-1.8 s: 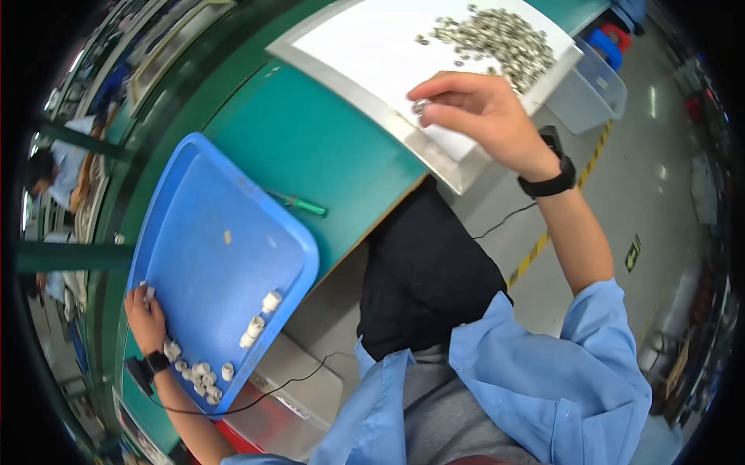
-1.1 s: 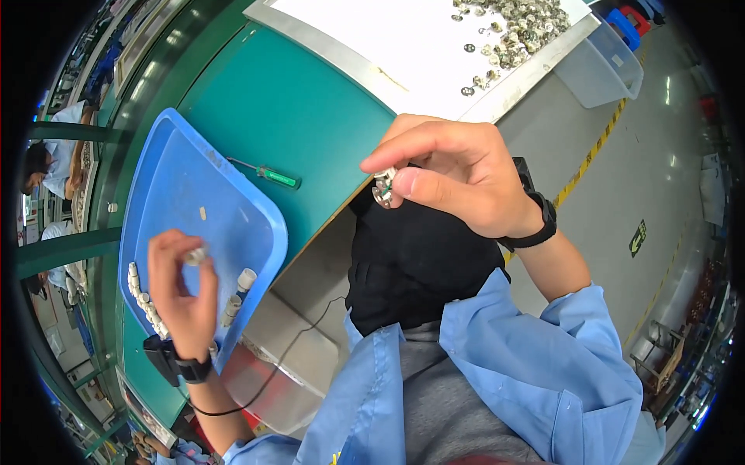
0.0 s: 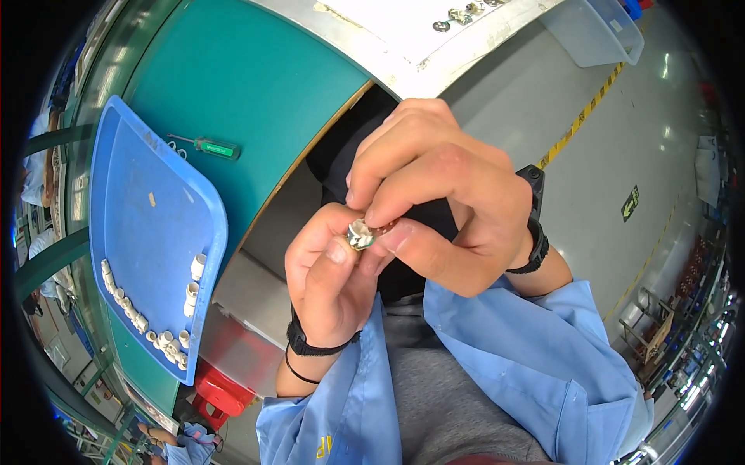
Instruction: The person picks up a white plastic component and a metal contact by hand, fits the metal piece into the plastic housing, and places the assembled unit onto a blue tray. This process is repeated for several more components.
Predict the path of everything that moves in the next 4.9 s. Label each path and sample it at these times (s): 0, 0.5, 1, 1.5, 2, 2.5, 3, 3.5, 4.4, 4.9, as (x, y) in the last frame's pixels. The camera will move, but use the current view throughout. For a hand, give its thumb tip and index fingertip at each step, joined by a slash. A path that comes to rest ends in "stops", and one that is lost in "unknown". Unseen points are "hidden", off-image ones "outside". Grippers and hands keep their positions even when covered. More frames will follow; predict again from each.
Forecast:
white plastic housing: (355, 241) (344, 242) (369, 236) (394, 239) (398, 233) (402, 234) (402, 230) (400, 246) (400, 252) (396, 244)
metal contact with round disc: (364, 232) (371, 216) (376, 221) (402, 228) (408, 222) (413, 223) (409, 221) (404, 229) (407, 238) (407, 228)
left hand: (330, 250)/(370, 221) (334, 250)/(360, 208) (357, 244)/(359, 195) (372, 242)/(380, 210) (379, 235)/(386, 207) (389, 236)/(393, 211) (391, 238)/(387, 211) (417, 251)/(408, 242) (423, 248)/(393, 220) (421, 241)/(390, 225)
right hand: (393, 229)/(377, 218) (397, 205)/(394, 193) (400, 207)/(394, 200) (420, 217)/(406, 214) (426, 215)/(417, 213) (427, 217)/(421, 215) (413, 255)/(416, 215) (401, 236)/(406, 209) (422, 248)/(417, 231) (415, 238)/(412, 219)

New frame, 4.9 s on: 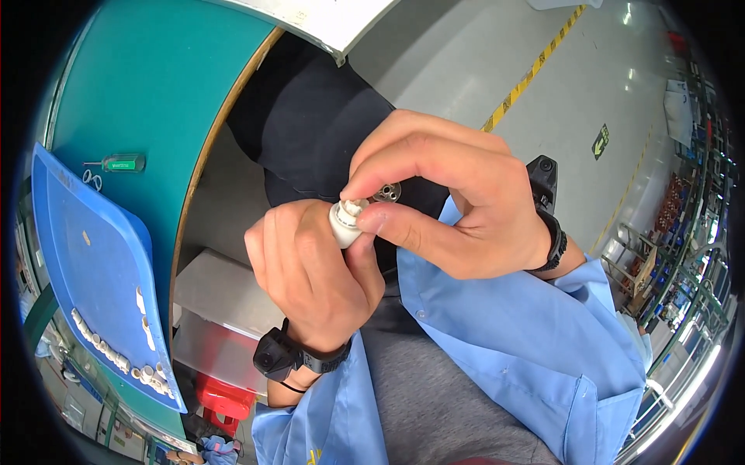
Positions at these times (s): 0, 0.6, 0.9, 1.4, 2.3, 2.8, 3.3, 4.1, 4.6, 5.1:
white plastic housing: (345, 227) (358, 226) (358, 231) (363, 228) (358, 235) (338, 222) (279, 205) (247, 183) stops
metal contact with round disc: (354, 206) (365, 208) (366, 211) (370, 209) (365, 215) (338, 200) (271, 196) (237, 171) (235, 178) (235, 177)
left hand: (376, 219)/(333, 204) (379, 214)/(346, 207) (379, 228)/(353, 215) (384, 219)/(349, 206) (374, 237)/(356, 226) (353, 222)/(341, 212) (281, 206)/(299, 205) (220, 198)/(271, 168) (216, 202)/(270, 168) (214, 203)/(267, 167)
right hand: (366, 219)/(356, 194) (381, 217)/(369, 201) (393, 209)/(373, 201) (386, 214)/(379, 198) (394, 208)/(372, 201) (358, 200)/(339, 184) (301, 208)/(261, 184) (258, 200)/(253, 160) (254, 202)/(245, 161) (261, 197)/(247, 159)

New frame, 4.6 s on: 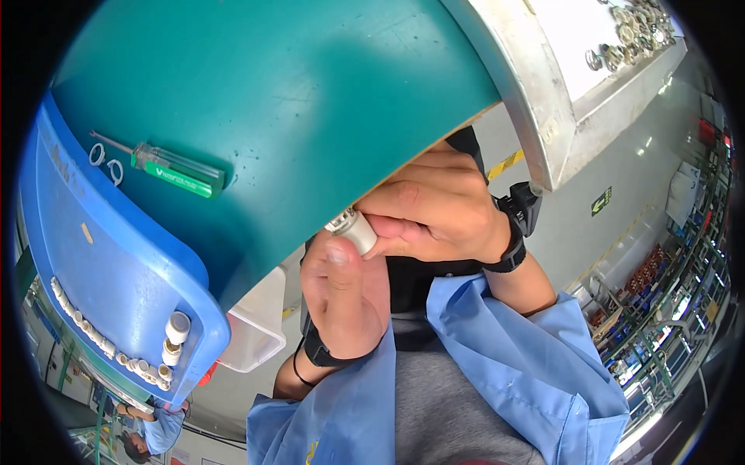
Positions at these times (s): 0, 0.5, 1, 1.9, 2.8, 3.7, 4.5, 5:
white plastic housing: hidden hidden hidden hidden (64, 303) (350, 433) (441, 455) (433, 447)
metal contact with round disc: hidden hidden hidden hidden hidden (638, 353) (503, 412) (494, 404)
left hand: (323, 252)/(393, 226) (323, 255)/(387, 221) (315, 248)/(377, 210) unknown

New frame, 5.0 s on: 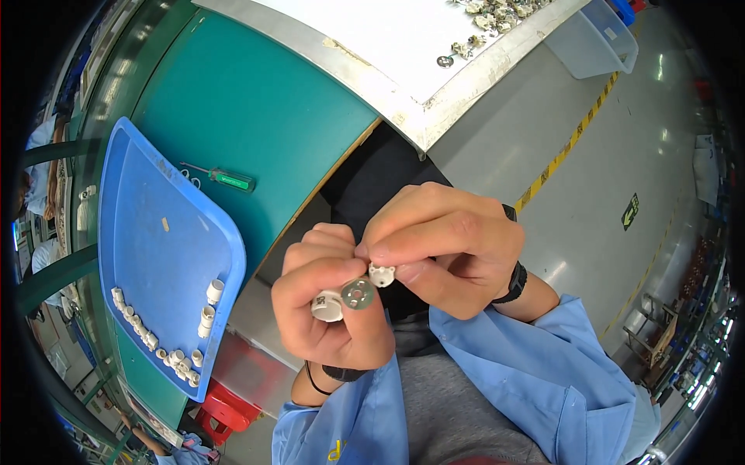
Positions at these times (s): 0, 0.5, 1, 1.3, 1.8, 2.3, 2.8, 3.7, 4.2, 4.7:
white plastic housing: (328, 307) (330, 268) (343, 257) (348, 261) (352, 286) (364, 289) (388, 262) (404, 266) (412, 262) (403, 252)
metal contact with round disc: (376, 279) (373, 241) (378, 241) (375, 243) (388, 251) (413, 253) (416, 245) (418, 267) (424, 261) (412, 251)
left hand: (371, 282)/(345, 266) (372, 244)/(353, 230) (382, 256)/(369, 225) (377, 265)/(375, 226) (409, 261)/(386, 234) (419, 258)/(396, 247) (380, 264)/(386, 248) (377, 253)/(416, 254) (389, 249)/(420, 257) (378, 239)/(412, 247)
right hand: (395, 269)/(384, 247) (388, 241)/(379, 213) (396, 243)/(390, 228) (392, 240)/(395, 221) (402, 248)/(403, 232) (426, 264)/(415, 245) (424, 256)/(418, 232) (423, 276)/(425, 260) (432, 267)/(429, 253) (423, 263)/(417, 248)

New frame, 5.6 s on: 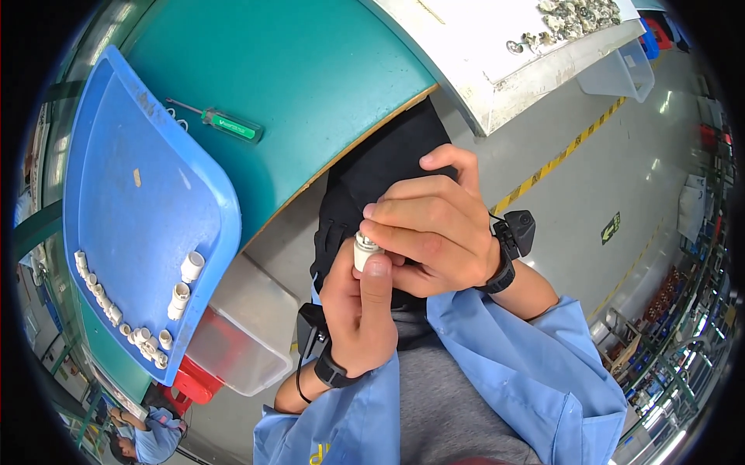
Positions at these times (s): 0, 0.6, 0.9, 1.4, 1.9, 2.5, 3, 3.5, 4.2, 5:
white plastic housing: (367, 255) (336, 204) (336, 209) (331, 199) (330, 194) (82, 259) outside hidden hidden hidden
metal contact with round disc: (365, 238) (324, 189) (324, 194) (321, 188) (320, 182) (51, 229) outside hidden hidden hidden
white plastic housing: hidden hidden hidden hidden hidden hidden hidden hidden (87, 261) (104, 242)
left hand: (368, 255)/(392, 248) (309, 207)/(363, 201) (304, 206)/(353, 201) (311, 196)/(355, 193) (313, 186)/(352, 184) (94, 236)/(101, 176) outside unknown
right hand: (370, 242)/(369, 226) (338, 223)/(334, 177) (335, 212)/(327, 177) (338, 214)/(331, 180) (334, 208)/(327, 181) (508, 194)/(498, 172) outside outside outside (293, 25)/outside

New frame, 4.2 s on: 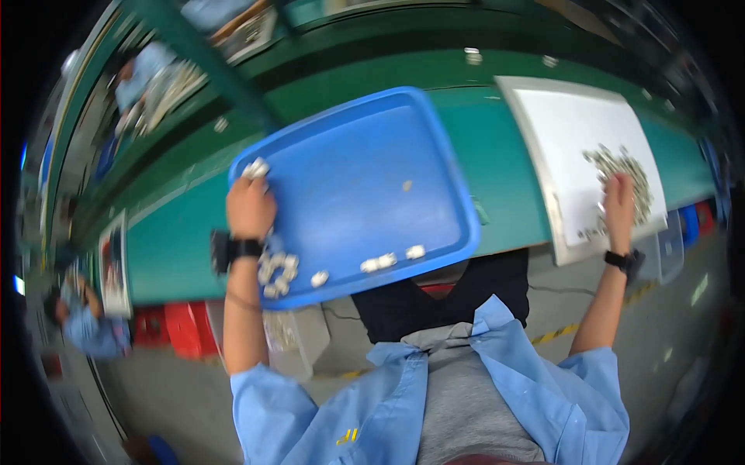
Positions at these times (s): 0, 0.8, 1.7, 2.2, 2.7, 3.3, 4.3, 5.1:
white plastic housing: (250, 177) (358, 191) (516, 231) (507, 240) (513, 258) (509, 239) (511, 270) (512, 264)
metal contact with round disc: hidden (540, 196) (527, 223) (519, 235) (524, 258) (536, 244) (523, 277) (514, 254)
left hand: (262, 191)/(262, 175) (355, 197)/(357, 181) (505, 224)/(522, 219) (498, 232)/(513, 235) (508, 238)/(522, 254) (509, 251)/(517, 223) (507, 278)/(522, 271) (510, 268)/(517, 267)
right hand: (609, 177)/(606, 176) (544, 210)/(544, 198) (527, 233)/(525, 212) (535, 241)/(525, 216) (531, 256)/(525, 239) (540, 247)/(539, 228) (529, 279)/(531, 259) (511, 276)/(520, 244)

